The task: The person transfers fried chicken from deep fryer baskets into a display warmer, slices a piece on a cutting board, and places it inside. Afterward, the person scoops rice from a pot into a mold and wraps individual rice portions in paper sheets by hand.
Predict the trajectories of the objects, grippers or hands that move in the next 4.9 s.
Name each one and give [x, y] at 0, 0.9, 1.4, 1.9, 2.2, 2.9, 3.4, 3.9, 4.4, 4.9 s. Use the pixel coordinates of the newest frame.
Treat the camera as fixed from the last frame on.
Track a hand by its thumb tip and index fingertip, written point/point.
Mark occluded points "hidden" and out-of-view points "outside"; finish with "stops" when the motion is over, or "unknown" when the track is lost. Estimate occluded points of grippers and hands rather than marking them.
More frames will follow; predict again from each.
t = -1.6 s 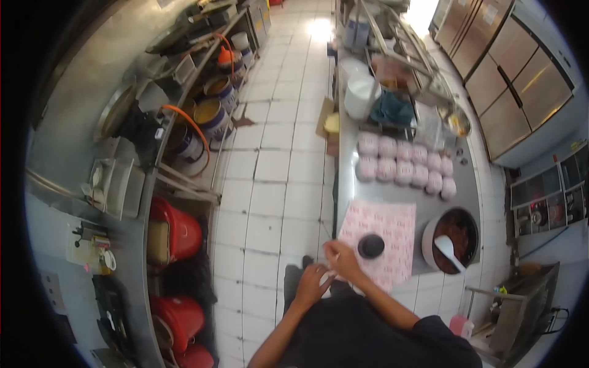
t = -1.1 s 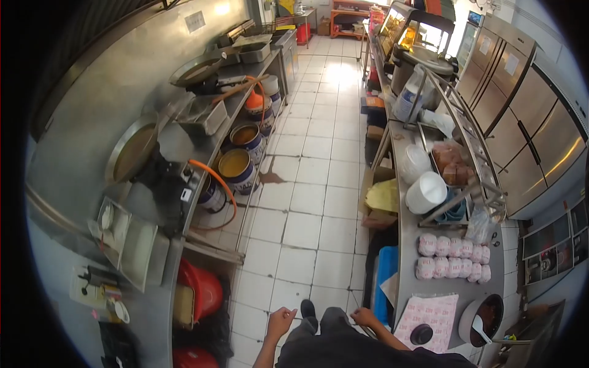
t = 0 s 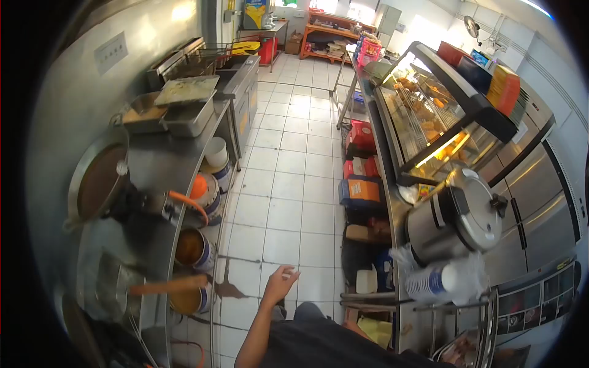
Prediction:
sliding glass warmer door: [433, 143] [433, 143] [433, 143] [433, 143] [433, 143] [433, 143] [433, 143] [430, 129] [423, 104] [398, 73]
left hand: [299, 272]/[292, 267] [264, 184]/[257, 189] [296, 122]/[291, 125] [292, 147]/[287, 150] [306, 140]/[302, 143] [378, 118]/[378, 121] [356, 96]/[357, 101] [358, 91]/[357, 97] [371, 93]/[368, 97] [356, 76]/[356, 80]
right hand: [337, 328]/[340, 328] [407, 206]/[410, 205] [412, 195]/[414, 200] [421, 177]/[419, 181] [425, 171]/[425, 176] [415, 123]/[423, 128] [431, 127]/[437, 132] [424, 126]/[433, 128] [416, 110]/[419, 109] [361, 80]/[366, 82]

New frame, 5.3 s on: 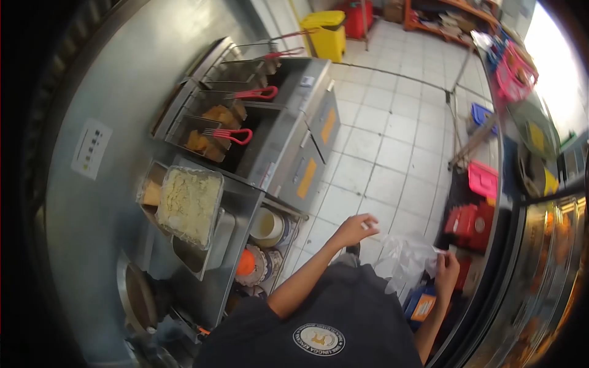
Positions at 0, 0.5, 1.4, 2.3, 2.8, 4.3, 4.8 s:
left hand: [377, 228]/[376, 220] [315, 100]/[316, 98] [317, 78]/[304, 74] [336, 81]/[335, 82] [351, 92]/[349, 93] [357, 79]/[355, 76] [355, 76]/[352, 74]
right hand: [442, 251]/[439, 256] [417, 175]/[418, 180] [374, 82]/[376, 87] [355, 71]/[359, 70] [357, 82]/[358, 82] [376, 59]/[365, 64] [377, 54]/[366, 60]

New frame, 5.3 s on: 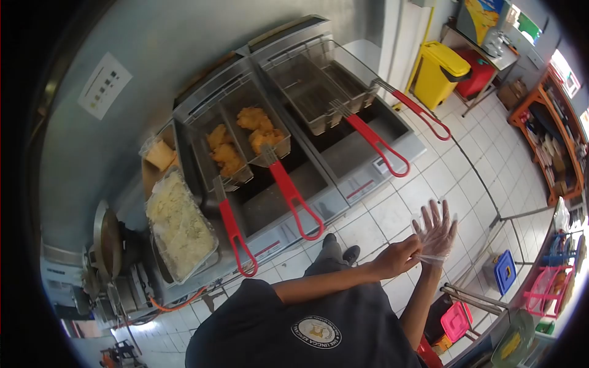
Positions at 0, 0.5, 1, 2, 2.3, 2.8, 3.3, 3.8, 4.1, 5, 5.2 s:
wire fryer basket with red handle: [219, 152] [219, 152] [215, 149] [195, 131] [269, 189] outside outside outside outside outside outside
fried chicken piece: hidden [208, 154] [182, 162] [137, 207] outside outside outside hidden hidden hidden hidden
fried chicken piece: [218, 137] [218, 137] [211, 138] [182, 110] [253, 160] outside outside outside outside outside outside
fried chicken piece: hidden [216, 169] [191, 174] [162, 224] [220, 360] outside outside outside outside outside outside
left hand: [417, 259]/[418, 255] [273, 233]/[288, 234] [191, 190]/[195, 200] [198, 340]/[193, 323] outside outside outside outside outside outside outside
right hand: [458, 217]/[443, 199] [390, 234]/[388, 231] [349, 314]/[353, 312] [359, 320]/[358, 317] outside outside outside unknown

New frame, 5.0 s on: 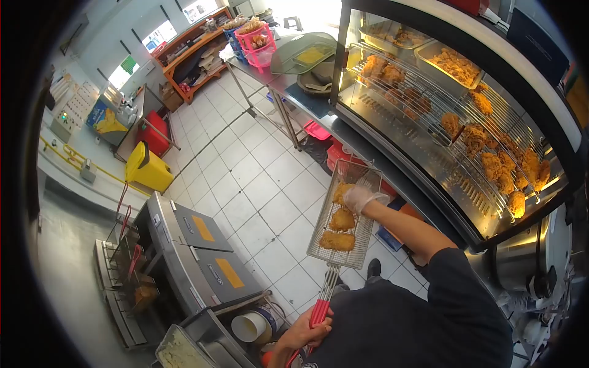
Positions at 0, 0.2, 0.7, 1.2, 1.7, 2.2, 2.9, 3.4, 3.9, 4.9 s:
wire fryer basket with red handle: [345, 216] [346, 221] [362, 224] [362, 227] [344, 226] [357, 227] [371, 226] [369, 228] [360, 232] [379, 233]
fried chicken piece: [343, 194] [344, 196] [474, 165] [523, 146] [517, 147] stops
fried chicken piece: [342, 220] [342, 226] [358, 232] [360, 234] [341, 231] [353, 229] [503, 163] [500, 128] stops
fried chicken piece: [337, 241] [337, 247] [355, 251] [357, 252] [336, 249] [342, 249] [358, 250] [356, 254] [336, 244] [535, 157]
fried chicken piece: hidden [356, 212] [372, 213] [374, 216] [351, 214] [364, 206] [380, 216] [377, 219] [365, 217] [386, 226]
left hand: [331, 329]/[332, 314] [329, 328]/[330, 314] [336, 311]/[335, 302] [331, 313]/[332, 302] [329, 316]/[328, 305] [334, 329]/[334, 316] [342, 315]/[340, 302] [341, 319]/[340, 308] [335, 329]/[335, 317] [346, 317]/[346, 308]
right hand: [348, 201]/[351, 201] [353, 197]/[355, 197] [488, 182]/[484, 177] [531, 149]/[529, 147] [432, 189]/[429, 187] [356, 224]/[356, 220] [510, 165]/[509, 164] [514, 127]/[517, 127] [347, 250]/[350, 245] [542, 152]/[544, 153]

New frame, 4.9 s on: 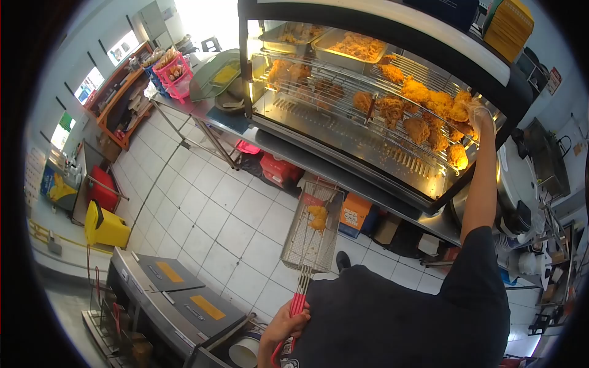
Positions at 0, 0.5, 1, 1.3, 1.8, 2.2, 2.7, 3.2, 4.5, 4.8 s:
wire fryer basket with red handle: [313, 225] [306, 232] [305, 233] [307, 228] [303, 224] [308, 223] [279, 244] [158, 260] outside outside
fried chicken piece: [318, 217] [304, 222] [308, 208] [307, 205] [395, 146] [448, 108] hidden hidden hidden hidden
left hand: [309, 315]/[307, 306] [306, 318]/[303, 308] [304, 327]/[302, 316] [304, 326]/[301, 315] [300, 316]/[298, 306] [302, 315]/[300, 306] [283, 322]/[282, 313] [194, 332]/[190, 324] [118, 364]/[117, 364] [121, 359]/[122, 360]
right hand: [467, 99]/[471, 99] [466, 100]/[474, 92] [307, 224]/[311, 222] [311, 222]/[313, 218] [417, 153]/[408, 150] [443, 107]/[450, 103] [350, 175]/[354, 173] [342, 256]/[344, 255] [218, 230]/[219, 229] [173, 251]/[174, 251]

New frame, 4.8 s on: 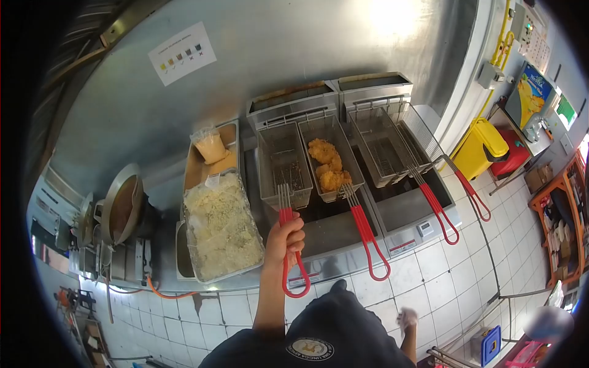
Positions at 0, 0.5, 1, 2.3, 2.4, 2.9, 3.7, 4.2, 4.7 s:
wire fryer basket with red handle: [329, 156] [329, 156] [331, 158] [333, 158] [334, 158] [362, 130] [457, 363] outside outside
fried chicken piece: [329, 167] [329, 167] [334, 165] [327, 163] [328, 162] [363, 153] outside outside hidden
left hand: [297, 218]/[297, 214] [323, 232]/[340, 228] [367, 203]/[367, 210] [362, 190]/[366, 194] [363, 183]/[364, 192] [412, 265]/[406, 245] outside outside outside
right hand: [402, 311]/[401, 313] [389, 323]/[388, 324] [383, 342]/[384, 344] [385, 215]/[383, 217] [396, 239]/[393, 240] [418, 311]/[412, 310] outside outside unknown

